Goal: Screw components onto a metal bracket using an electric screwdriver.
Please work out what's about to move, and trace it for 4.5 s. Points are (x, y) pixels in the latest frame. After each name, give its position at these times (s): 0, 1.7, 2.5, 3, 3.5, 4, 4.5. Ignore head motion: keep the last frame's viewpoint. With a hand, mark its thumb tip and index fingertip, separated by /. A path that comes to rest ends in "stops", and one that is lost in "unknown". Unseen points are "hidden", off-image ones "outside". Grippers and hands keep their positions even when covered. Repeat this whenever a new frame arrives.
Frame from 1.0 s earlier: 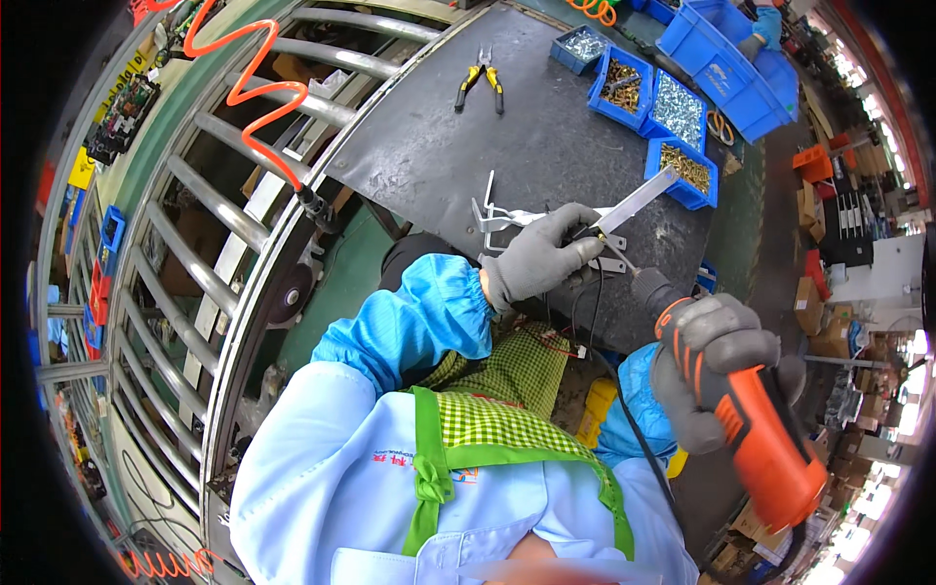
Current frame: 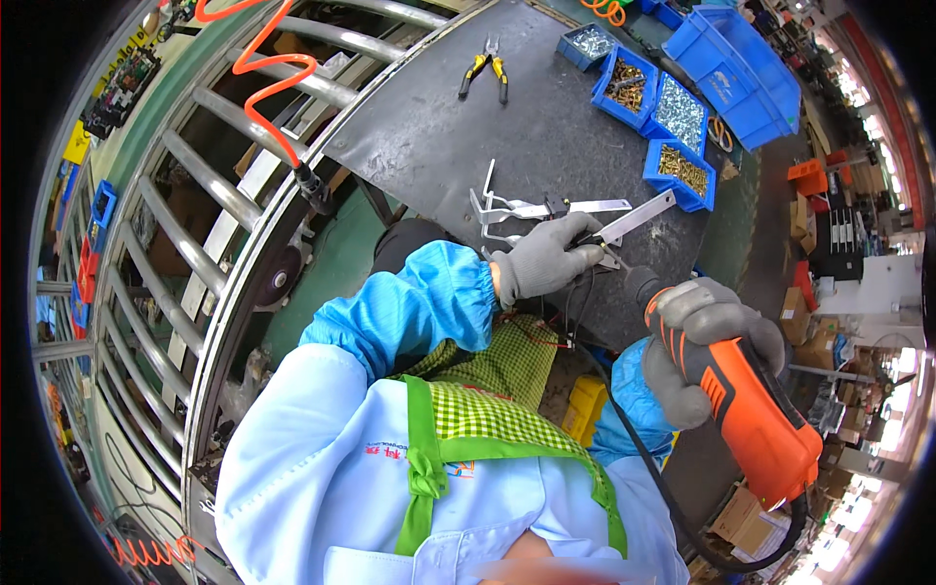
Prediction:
orange electric screwdriver: (722, 373) (657, 298) (613, 353) (622, 354) (618, 355) (612, 273) (626, 250)
metal bracket with wired switch: (603, 237) (562, 224) (481, 192) (454, 199) (470, 199) hidden hidden
bunch of wired metal brackets: (544, 211) (558, 238) (485, 200) (445, 218) (465, 215) (504, 191) (835, 308)
left hand: (599, 255)/(600, 236) (539, 261)/(557, 200) (459, 229)/(472, 170) (438, 234)/(461, 172) (449, 236)/(479, 164) (495, 250)/(500, 188) (777, 321)/(803, 251)
right hand: (677, 445)/(771, 329) (665, 291)/(644, 274) (605, 348)/(609, 329) (608, 346)/(617, 349) (609, 345)/(615, 353) (613, 274)/(605, 247) (674, 469)/(599, 437)

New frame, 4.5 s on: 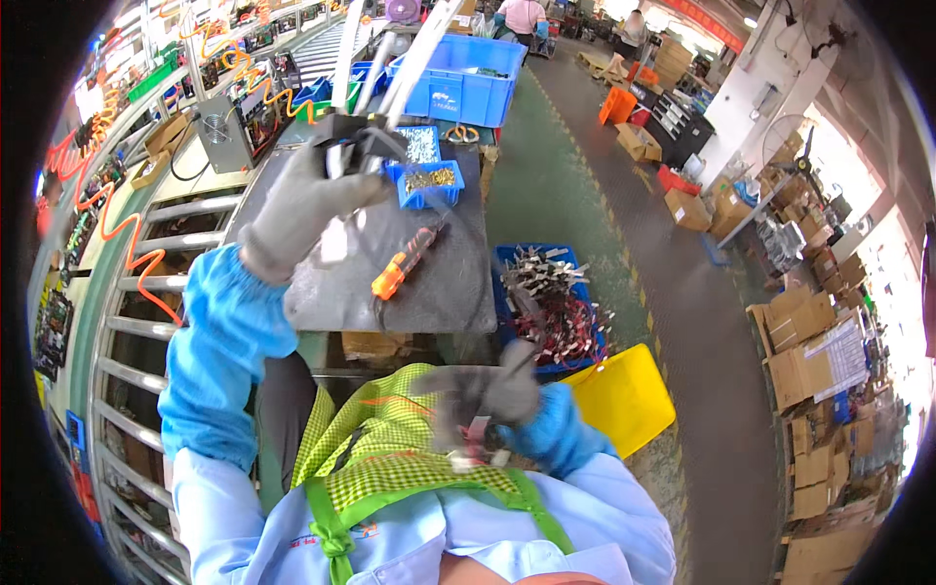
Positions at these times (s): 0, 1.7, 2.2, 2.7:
bunch of wired metal brackets: (355, 135) (548, 259) hidden hidden
left hand: (375, 182)/(377, 138) (539, 263)/(537, 241) (591, 298)/(600, 291) (448, 310)/(446, 304)
right hand: (503, 357)/(416, 378) (575, 335)/(569, 339) (558, 341)/(564, 343) (587, 290)/(590, 293)

